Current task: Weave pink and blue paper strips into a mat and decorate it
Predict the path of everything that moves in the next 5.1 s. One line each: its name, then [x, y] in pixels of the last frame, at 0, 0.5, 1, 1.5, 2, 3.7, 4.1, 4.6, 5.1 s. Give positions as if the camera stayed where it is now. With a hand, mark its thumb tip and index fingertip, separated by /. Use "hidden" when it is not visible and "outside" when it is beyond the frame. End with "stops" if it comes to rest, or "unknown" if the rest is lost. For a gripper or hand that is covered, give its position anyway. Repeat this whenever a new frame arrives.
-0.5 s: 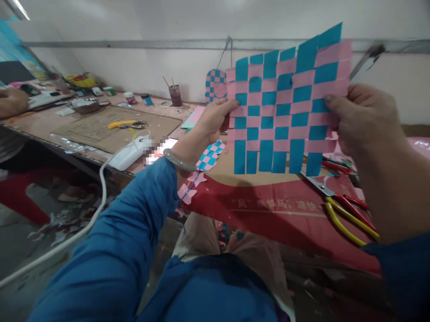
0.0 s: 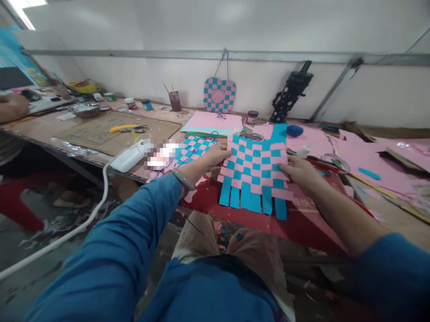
pink and blue woven paper mat with loose strip ends: [255, 172] [254, 175] [252, 175] [252, 175] [253, 181] stops
left hand: [234, 152]/[233, 152] [233, 158]/[234, 158] [231, 166]/[230, 156] [244, 188]/[241, 181] [242, 165]/[241, 169] [245, 166]/[244, 169] [245, 166]/[245, 168] [237, 154]/[240, 153] [231, 142]/[235, 139]

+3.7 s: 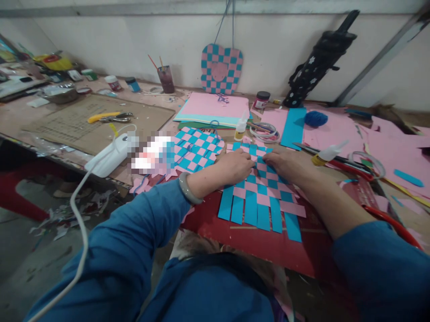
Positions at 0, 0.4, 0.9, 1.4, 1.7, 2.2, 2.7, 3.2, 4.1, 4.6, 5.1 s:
pink and blue woven paper mat with loose strip ends: [259, 186] [259, 186] [259, 185] [259, 184] [259, 184] [259, 184] [265, 190] [265, 197] [264, 207] stops
left hand: [251, 168]/[249, 170] [251, 169]/[251, 169] [242, 153]/[245, 151] [234, 138]/[240, 133] [229, 143]/[235, 137] [231, 147]/[237, 146] [248, 145]/[253, 145] [262, 152]/[261, 147] [265, 159]/[263, 155] [264, 162]/[257, 160] [261, 163]/[259, 164]

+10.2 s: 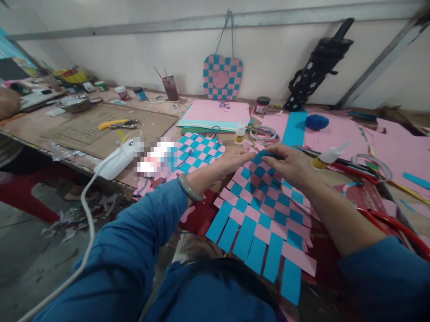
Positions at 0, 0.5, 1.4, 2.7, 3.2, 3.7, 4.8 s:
pink and blue woven paper mat with loose strip ends: [262, 214] [261, 214] [263, 218] [261, 216] [265, 224] [266, 222] [273, 229]
left hand: [258, 153]/[256, 162] [258, 153]/[253, 163] [258, 155]/[257, 163] [261, 151]/[257, 161] [258, 160]/[246, 166] [259, 156]/[250, 161] [249, 166]/[242, 170]
right hand: [263, 157]/[260, 154] [264, 158]/[260, 159] [260, 162]/[256, 165] [264, 158]/[263, 152] [262, 161]/[259, 162] [264, 158]/[263, 160] [257, 166]/[254, 168]

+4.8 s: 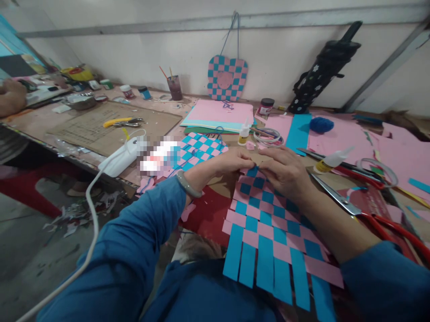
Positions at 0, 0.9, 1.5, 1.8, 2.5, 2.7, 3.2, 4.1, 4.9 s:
pink and blue woven paper mat with loose strip ends: [275, 231] [276, 232] [275, 231] [276, 232] [276, 225] [275, 224] [274, 225] [276, 221] [277, 221]
left hand: [253, 167]/[245, 171] [259, 166]/[245, 169] [254, 167]/[250, 173] [258, 167]/[252, 172] [258, 161]/[249, 169] [258, 161]/[248, 168] [256, 161]/[245, 167] [264, 166]/[249, 169] [260, 166]/[246, 167]
right hand: [261, 167]/[258, 169] [257, 171]/[258, 166] [258, 174]/[257, 177] [260, 175]/[257, 178] [265, 166]/[263, 165] [262, 166]/[259, 160] [261, 168]/[257, 170] [265, 161]/[263, 155] [269, 154]/[268, 142]

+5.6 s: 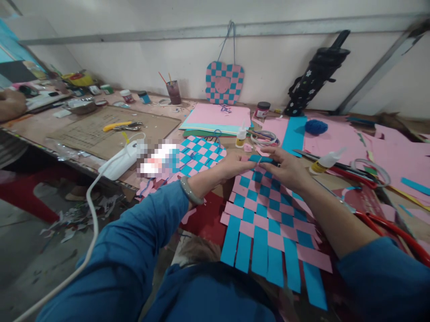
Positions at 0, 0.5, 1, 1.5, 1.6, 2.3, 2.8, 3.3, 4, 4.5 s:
pink and blue woven paper mat with loose strip ends: [270, 222] [268, 222] [274, 226] [274, 228] [273, 228] [270, 223] [271, 230] [274, 223] [277, 226] [278, 226]
right hand: [260, 163]/[257, 150] [261, 162]/[259, 149] [261, 163]/[258, 161] [261, 168]/[259, 168] [260, 169]/[258, 169] [257, 165]/[258, 167] [254, 172]/[254, 175] [257, 170]/[256, 166] [257, 173]/[253, 175] [259, 170]/[254, 169]

